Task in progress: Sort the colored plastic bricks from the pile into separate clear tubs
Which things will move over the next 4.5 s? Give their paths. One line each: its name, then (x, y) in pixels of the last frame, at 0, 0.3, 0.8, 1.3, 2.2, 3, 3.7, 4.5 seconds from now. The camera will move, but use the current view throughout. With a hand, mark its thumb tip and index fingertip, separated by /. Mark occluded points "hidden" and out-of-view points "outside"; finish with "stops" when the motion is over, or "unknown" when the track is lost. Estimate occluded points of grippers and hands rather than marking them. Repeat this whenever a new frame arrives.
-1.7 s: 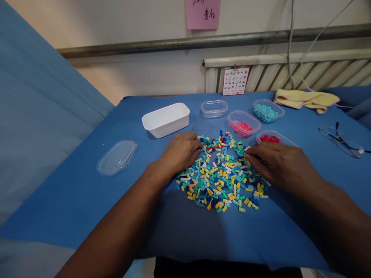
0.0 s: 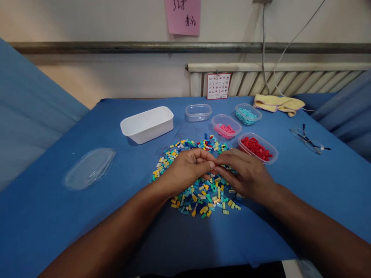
left hand: (220, 165)/(216, 163) (205, 151)/(206, 152) (198, 156)/(201, 154) (199, 158)/(200, 154) (191, 155)/(196, 154) (194, 160)/(194, 163) (219, 167)/(219, 166) (220, 164)/(218, 162)
right hand: (217, 169)/(214, 166) (239, 152)/(236, 151) (250, 145)/(250, 143) (238, 154)/(236, 154) (227, 165)/(228, 164) (223, 168)/(223, 167) (221, 171)/(216, 167) (220, 169)/(214, 164)

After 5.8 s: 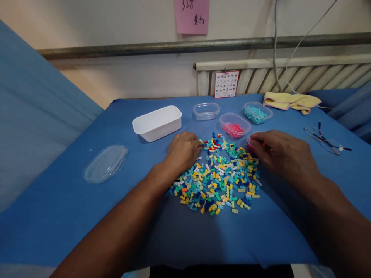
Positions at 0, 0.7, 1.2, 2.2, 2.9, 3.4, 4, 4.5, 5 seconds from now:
small red brick: hidden hidden hidden hidden hidden hidden (213, 152) (222, 158) hidden
left hand: (201, 147)/(201, 147) (228, 160)/(225, 168) (219, 158)/(220, 145) (209, 157)/(204, 158) (222, 159)/(219, 155) (214, 157)/(218, 157) (209, 157)/(211, 158) (222, 161)/(221, 161) (223, 159)/(221, 157)
right hand: (255, 142)/(252, 140) (232, 168)/(224, 160) (223, 175)/(226, 174) (227, 162)/(224, 163) (224, 165)/(222, 164) (228, 161)/(225, 160) (224, 165)/(222, 164) (227, 164)/(225, 163) (225, 162)/(219, 158)

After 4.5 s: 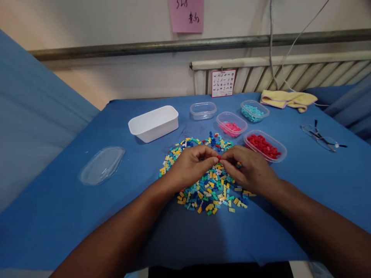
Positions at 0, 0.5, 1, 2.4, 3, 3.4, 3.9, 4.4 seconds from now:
left hand: (219, 160)/(218, 160) (220, 158)/(218, 156) (212, 150)/(213, 148) (223, 159)/(224, 156) (223, 162)/(221, 148) (205, 144)/(206, 139) (209, 151)/(210, 146) (204, 144)/(207, 142)
right hand: (224, 163)/(222, 163) (221, 161)/(215, 157) (252, 141)/(248, 141) (225, 161)/(220, 157) (226, 165)/(219, 162) (251, 144)/(246, 143) (253, 142)/(249, 140) (214, 156)/(214, 152)

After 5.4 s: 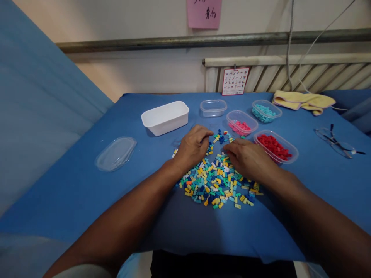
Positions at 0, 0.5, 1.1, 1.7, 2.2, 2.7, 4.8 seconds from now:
pile of mixed colored bricks: (216, 175) (216, 175) (216, 175) (216, 175) (216, 175) (216, 175) (223, 168)
left hand: (207, 138)/(215, 136) (219, 145)/(220, 141) (224, 153)/(228, 152) (217, 144)/(220, 144) (222, 132)/(226, 133) (239, 145)/(235, 143) (223, 152)/(216, 139)
right hand: (230, 153)/(223, 151) (226, 151)/(221, 147) (225, 153)/(223, 147) (224, 162)/(221, 162) (223, 168)/(221, 171) (234, 153)/(233, 154) (263, 153)/(264, 133)

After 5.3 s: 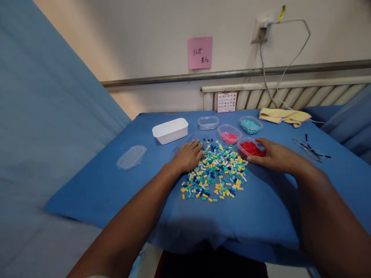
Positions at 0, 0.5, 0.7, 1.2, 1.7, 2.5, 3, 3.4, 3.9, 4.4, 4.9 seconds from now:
clear tub of red bricks: (252, 148) (250, 148) (250, 147) (280, 136) (276, 136) stops
clear tub of pink bricks: (230, 134) (230, 134) (230, 134) (230, 134) (230, 134) (230, 134) (230, 134) (229, 134) (220, 131) (223, 132) (222, 129)
pile of mixed colored bricks: (214, 169) (209, 171) (206, 165) (206, 161) (211, 169) (208, 167) stops
left hand: (205, 152)/(203, 145) (218, 164)/(217, 151) (228, 189)/(233, 168) (227, 211)/(238, 182) (211, 162)/(212, 151) (218, 181)/(223, 164) (222, 193)/(229, 184) (195, 144)/(198, 142) (188, 137)/(190, 146) (187, 137)/(192, 144) (187, 136)/(192, 143)
right hand: (248, 157)/(253, 141) (247, 157)/(253, 143) (247, 155)/(253, 142) (274, 141)/(283, 139) (259, 137)/(257, 135) (243, 143)/(242, 140) (245, 140)/(248, 129) (231, 144)/(228, 140) (231, 135)/(229, 130) (229, 139)/(226, 138) (230, 131)/(230, 126)

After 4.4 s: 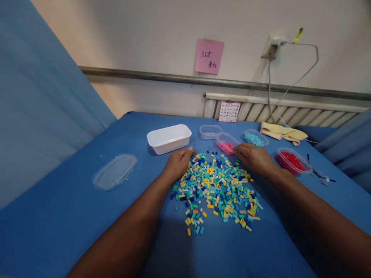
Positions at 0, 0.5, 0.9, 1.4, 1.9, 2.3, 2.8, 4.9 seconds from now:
clear tub of turquoise bricks: (255, 138) (255, 138) (253, 138) (257, 157) (262, 158) stops
pile of mixed colored bricks: (217, 190) (217, 190) (217, 190) (220, 189) (213, 181) (217, 187) (214, 182) (212, 181)
left hand: (193, 148)/(195, 156) (193, 147)/(196, 155) (193, 148)/(196, 154) (212, 165)/(213, 160) (235, 220)/(245, 196) (227, 195)/(227, 174) (236, 224)/(238, 193) outside
right hand: (237, 154)/(232, 151) (239, 145)/(237, 139) (254, 146)/(255, 144) (262, 169)/(259, 166) (263, 199)/(260, 198) (242, 188)/(239, 187) (252, 187)/(248, 190) (252, 195)/(243, 191)

